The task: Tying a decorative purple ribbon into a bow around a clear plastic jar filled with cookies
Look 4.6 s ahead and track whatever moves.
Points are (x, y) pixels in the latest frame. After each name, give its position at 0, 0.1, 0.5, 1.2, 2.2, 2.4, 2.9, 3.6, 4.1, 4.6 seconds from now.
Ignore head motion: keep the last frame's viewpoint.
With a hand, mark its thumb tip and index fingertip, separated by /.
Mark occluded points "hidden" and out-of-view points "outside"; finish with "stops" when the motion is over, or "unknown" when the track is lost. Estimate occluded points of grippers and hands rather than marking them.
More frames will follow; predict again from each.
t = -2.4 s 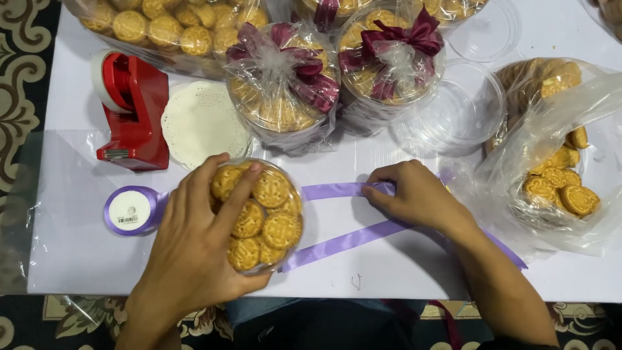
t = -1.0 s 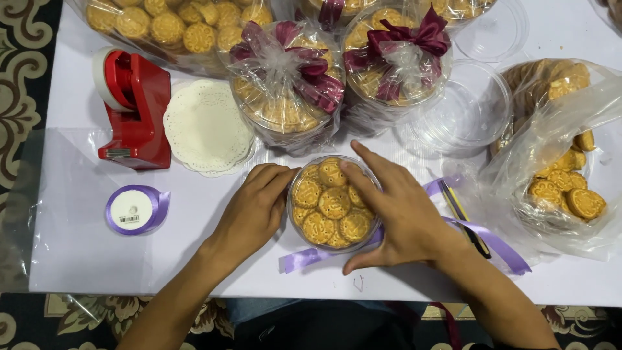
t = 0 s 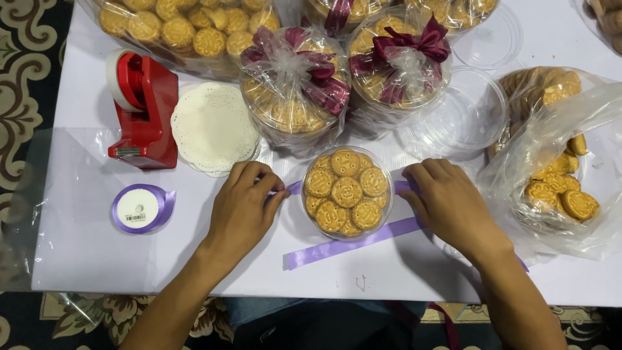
clear round jar of cookies: (347, 192) (347, 192) (347, 192) (347, 192) (340, 197) (337, 195) (351, 229) (350, 243) stops
purple ribbon strip: (347, 187) (348, 188) (342, 194) (344, 194) (331, 196) stops
purple ribbon strip: (398, 227) (398, 227) (398, 227) (398, 227) (367, 243) (317, 239) (298, 231) (299, 232) (303, 241) (372, 244)
left hand: (283, 193)/(277, 189) (282, 194)/(276, 195) (254, 204)/(255, 189) (328, 203)/(328, 195) (281, 249)/(277, 233) (264, 245)/(267, 228) (253, 243)/(263, 228) (243, 248)/(234, 232) (232, 254)/(225, 259) (363, 263)/(358, 248)
right hand: (406, 194)/(408, 181) (402, 192)/(407, 189) (417, 182)/(407, 171) (373, 191)/(371, 179) (339, 268)/(365, 162) (318, 253)/(349, 153) (333, 283)/(352, 179) (401, 233)/(407, 215) (441, 243)/(434, 238) (405, 234)/(375, 229)

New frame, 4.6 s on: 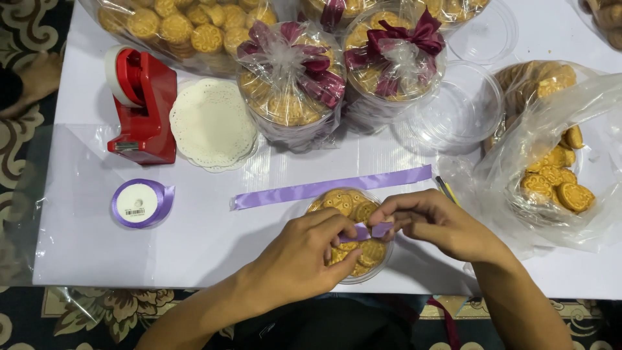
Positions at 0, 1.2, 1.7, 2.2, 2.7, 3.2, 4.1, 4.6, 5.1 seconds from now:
purple ribbon strip: (365, 231) (340, 232) stops
left hand: (359, 254)/(354, 240) (367, 279)/(352, 246) (365, 283)/(350, 248) (358, 288)/(352, 244) (355, 284)/(349, 247) (99, 122)/(109, 121) (118, 146)/(120, 154) (127, 176)/(124, 185) (133, 173)/(130, 184)
right hand: (401, 226)/(371, 222) (353, 227)/(346, 228) (342, 231)/(335, 218) (404, 200)/(407, 198) (368, 259)/(357, 236) stops

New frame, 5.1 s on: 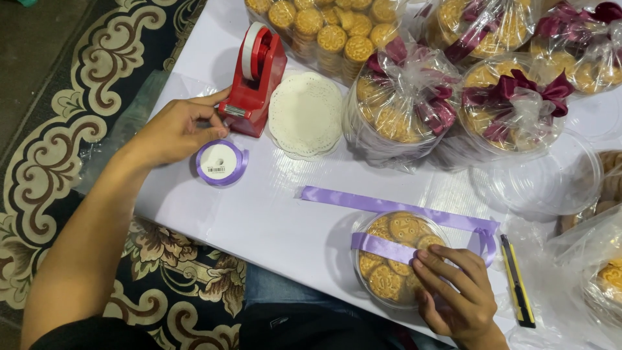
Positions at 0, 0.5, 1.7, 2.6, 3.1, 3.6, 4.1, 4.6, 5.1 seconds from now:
purple ribbon strip: (394, 250) (395, 250) (411, 253) stops
piece of clear tape: (224, 123) (156, 74) (434, 217) (417, 253) hidden hidden hidden hidden hidden
left hand: (227, 134)/(220, 143) (161, 89)/(166, 83) (408, 260)/(431, 222) (412, 255)/(408, 254) (387, 279)/(401, 257) (385, 280)/(404, 255) (380, 281)/(422, 265) (383, 290)/(410, 271) (385, 290)/(414, 271)
right hand: (422, 285)/(415, 265) (423, 285)/(415, 265) (440, 221)/(439, 216) (425, 258)/(424, 246) (419, 269)/(423, 243) (412, 268)/(422, 236) (416, 265)/(431, 215) (413, 259)/(431, 211) (415, 235)/(435, 199)

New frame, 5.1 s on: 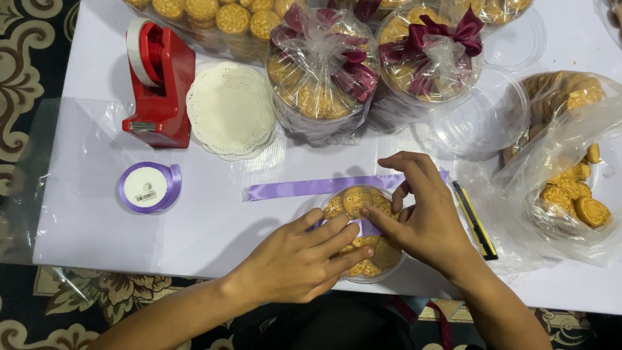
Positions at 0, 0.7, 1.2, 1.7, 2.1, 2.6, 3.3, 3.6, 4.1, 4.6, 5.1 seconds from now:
purple ribbon strip: (364, 227) (368, 228) (377, 226) (352, 229) (359, 228) (362, 225) (354, 222) (352, 223) (349, 224) stops
left hand: (349, 272)/(372, 245) (368, 292)/(377, 195) (366, 288)/(373, 190) (367, 287)/(372, 191) (366, 291)/(359, 247) (359, 289)/(352, 233) (352, 287)/(345, 231) (353, 285)/(343, 230) (165, 129)/(165, 106) (139, 101)/(147, 109) (133, 131)/(134, 135)
right hand: (366, 209)/(377, 168) (424, 240)/(418, 234) (469, 209)/(470, 217) (378, 243)/(365, 227) (362, 228)/(366, 217) (379, 231)/(373, 224) (376, 255)/(353, 232) stops

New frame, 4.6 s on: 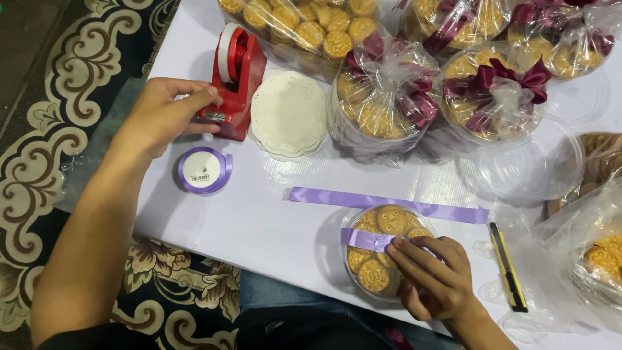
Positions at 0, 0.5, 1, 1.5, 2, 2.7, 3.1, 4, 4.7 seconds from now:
purple ribbon strip: (380, 243) (380, 242) (381, 241) (382, 242) (387, 240) (388, 240) (389, 239) (389, 239) (403, 241)
piece of clear tape: hidden hidden (206, 125) (174, 122) (396, 232) (397, 231) (398, 230) stops
left hand: (218, 92)/(222, 101) (208, 117)/(207, 121) (209, 132)/(208, 134) (172, 117)/(177, 120) (390, 256)/(396, 213) (389, 243)/(413, 209) (389, 241)/(415, 209) (392, 242)/(417, 212) (389, 242)/(419, 214)
right hand: (409, 277)/(391, 251) (409, 276)/(391, 251) (410, 276)/(391, 251) (409, 277)/(393, 250) (411, 278)/(393, 248) (412, 278)/(393, 249) (413, 278)/(394, 250) (413, 278)/(395, 249) (429, 238)/(441, 217)

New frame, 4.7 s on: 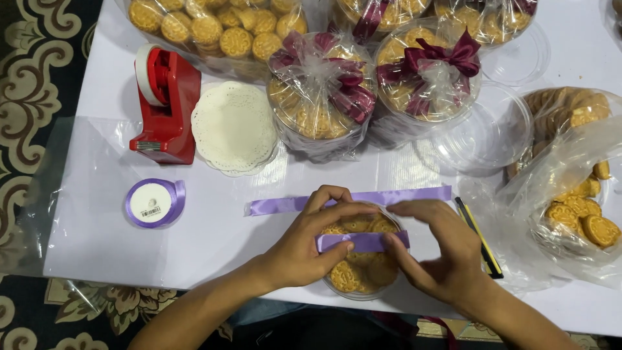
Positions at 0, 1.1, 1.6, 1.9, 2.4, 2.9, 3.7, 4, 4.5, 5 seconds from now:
purple ribbon strip: (355, 197) (355, 197) (355, 197) (355, 197) (355, 197) (355, 197) (355, 197) (355, 197) (352, 200) (368, 171)
purple ribbon strip: (363, 242) (351, 244) (349, 239) (350, 241) (347, 242) (346, 242) (352, 240) (354, 243) (364, 245) (364, 245)
piece of clear tape: (362, 229) (352, 245) hidden hidden hidden hidden hidden hidden hidden hidden
left hand: (351, 244)/(373, 211) (344, 253)/(349, 244) (347, 255)/(348, 244) (347, 254)/(350, 243) (341, 255)/(344, 244) (334, 264)/(343, 244) (333, 266)/(342, 246) (331, 264)/(342, 245) (304, 214)/(305, 196) (322, 207)/(315, 189)
right hand: (387, 234)/(395, 211) (359, 248)/(356, 242) (355, 261)/(359, 249) (353, 255)/(354, 229) (354, 247)/(352, 247) (353, 239)/(354, 240) (349, 253)/(354, 224) (364, 253)/(359, 231) (403, 200)/(404, 198) (428, 183)/(439, 166)

